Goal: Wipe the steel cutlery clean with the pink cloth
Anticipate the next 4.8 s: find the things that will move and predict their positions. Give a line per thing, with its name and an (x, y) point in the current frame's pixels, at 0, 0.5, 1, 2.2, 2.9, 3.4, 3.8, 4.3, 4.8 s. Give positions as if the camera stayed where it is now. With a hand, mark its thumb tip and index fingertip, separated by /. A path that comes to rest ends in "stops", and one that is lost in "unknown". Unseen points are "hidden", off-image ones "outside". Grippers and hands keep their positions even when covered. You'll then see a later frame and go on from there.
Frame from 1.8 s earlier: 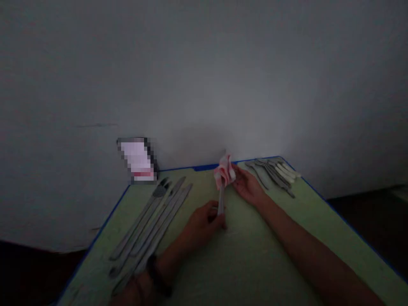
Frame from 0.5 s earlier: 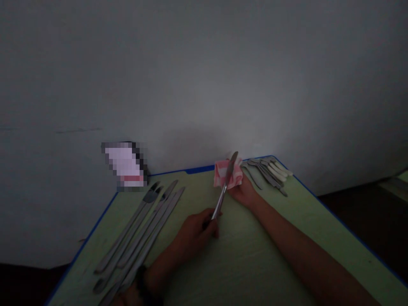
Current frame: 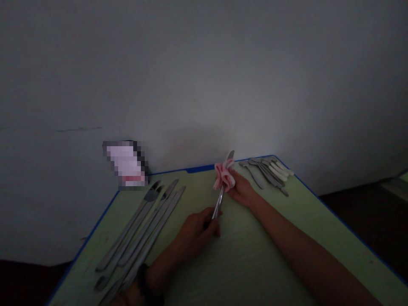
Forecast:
pink and white striped cloth: (224, 175) (229, 172) (229, 174) (211, 189) (210, 189) (223, 180) (225, 178) (241, 167) (220, 187)
steel table knife: (222, 190) (224, 194) (224, 196) (217, 179) (217, 177) (221, 194) (220, 195) (225, 194) (209, 186)
left hand: (217, 221)/(222, 218) (217, 223)/(221, 221) (218, 224)/(219, 227) (209, 205)/(210, 218) (211, 205)/(208, 215) (217, 220)/(213, 231) (215, 212)/(213, 223) (216, 216)/(214, 228) (206, 205)/(209, 212)
right hand: (228, 168)/(222, 167) (233, 166)/(229, 165) (228, 169)/(225, 170) (213, 184)/(207, 191) (211, 185)/(205, 188) (228, 171)/(220, 174) (229, 169)/(220, 175) (247, 156)/(237, 160) (222, 169)/(220, 172)

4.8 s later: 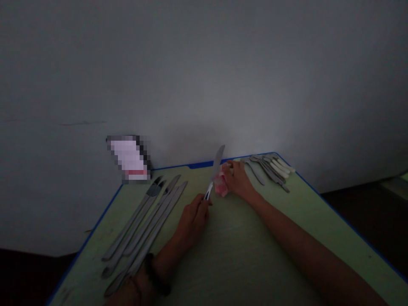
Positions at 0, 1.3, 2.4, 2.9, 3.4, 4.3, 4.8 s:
pink and white striped cloth: (222, 183) (226, 202) (226, 203) (217, 205) (214, 191) (223, 180) (227, 176)
steel table knife: (212, 182) (247, 179) (251, 185) (247, 181) stops
steel table knife: (160, 224) (160, 224) (160, 224) (160, 224) (160, 224) (191, 214) (198, 207)
left hand: (208, 200)/(211, 207) (223, 213)/(225, 208) (219, 210)/(222, 206) (207, 206)/(211, 196) (158, 216)/(155, 215) (191, 218)/(188, 214) (198, 215)/(191, 220)
right hand: (224, 165)/(223, 168) (245, 174)/(244, 171) (233, 171)/(236, 170) (219, 193)/(218, 188) (220, 184)/(224, 182) (228, 176)/(228, 176) (233, 173)/(234, 172)

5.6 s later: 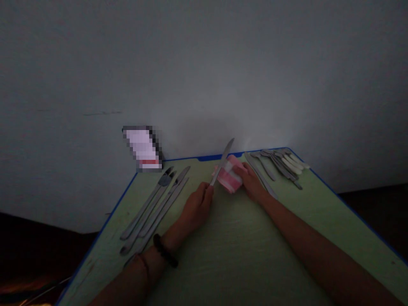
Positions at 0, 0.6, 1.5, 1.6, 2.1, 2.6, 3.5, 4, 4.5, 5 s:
pink and white striped cloth: (230, 173) (228, 176) (229, 178) (229, 178) (228, 179) (228, 179) (229, 179) (228, 177) (222, 179) (226, 175)
steel table knife: (215, 178) (222, 178) (222, 178) (222, 178) (222, 178) (222, 179) (223, 178) (222, 178) (221, 170) (229, 174)
left hand: (212, 187)/(214, 196) (218, 195)/(218, 194) (219, 195)/(219, 193) (219, 195)/(219, 194) (220, 196)/(219, 193) (219, 200)/(221, 196) (219, 204)/(222, 198) (220, 203)/(222, 197) (220, 198)/(220, 188) (224, 201)/(226, 200)
right hand: (235, 169)/(235, 171) (233, 172)/(232, 168) (232, 174)/(232, 169) (232, 174)/(232, 170) (232, 174)/(231, 170) (232, 174)/(230, 170) (231, 174)/(230, 170) (238, 165)/(234, 168) (227, 177)/(222, 175) (230, 168)/(225, 168)

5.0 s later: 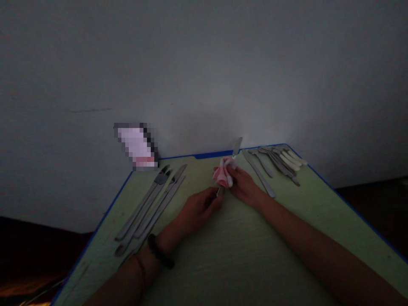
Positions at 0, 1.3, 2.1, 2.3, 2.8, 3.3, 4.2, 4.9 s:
pink and white striped cloth: (223, 173) (219, 177) (218, 177) stops
steel table knife: (226, 172) (223, 175) (221, 176) (220, 177) (219, 180) stops
left hand: (221, 199)/(223, 198) (220, 199)/(215, 216) (220, 200)/(215, 209) stops
right hand: (227, 166)/(222, 166) (223, 169)/(216, 172) (221, 171)/(214, 174) (220, 173)/(214, 174) stops

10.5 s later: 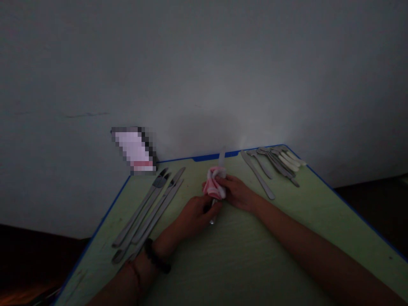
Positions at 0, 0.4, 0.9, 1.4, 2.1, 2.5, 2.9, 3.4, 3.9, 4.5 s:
pink and white striped cloth: (215, 183) (215, 183) (233, 168) (220, 175) (241, 165) (228, 171) (237, 166) (249, 161) (228, 169) (231, 163)
steel table knife: (217, 183) (217, 183) (227, 188) (218, 177) (228, 192) (223, 185) (223, 186) (227, 186) (220, 180) (220, 177)
left hand: (220, 205)/(213, 215) (220, 204)/(213, 214) (222, 209)/(218, 217) (217, 197)/(217, 201) (219, 216)/(209, 226) (222, 208)/(212, 220) (218, 203)/(219, 197) (220, 203)/(222, 202) (214, 193)/(217, 199) (214, 193)/(217, 197)
right hand: (215, 177)/(210, 178) (215, 178)/(211, 179) (236, 160)/(232, 162) (223, 172)/(219, 171) (248, 155)/(240, 159) (235, 162)/(225, 175) unknown

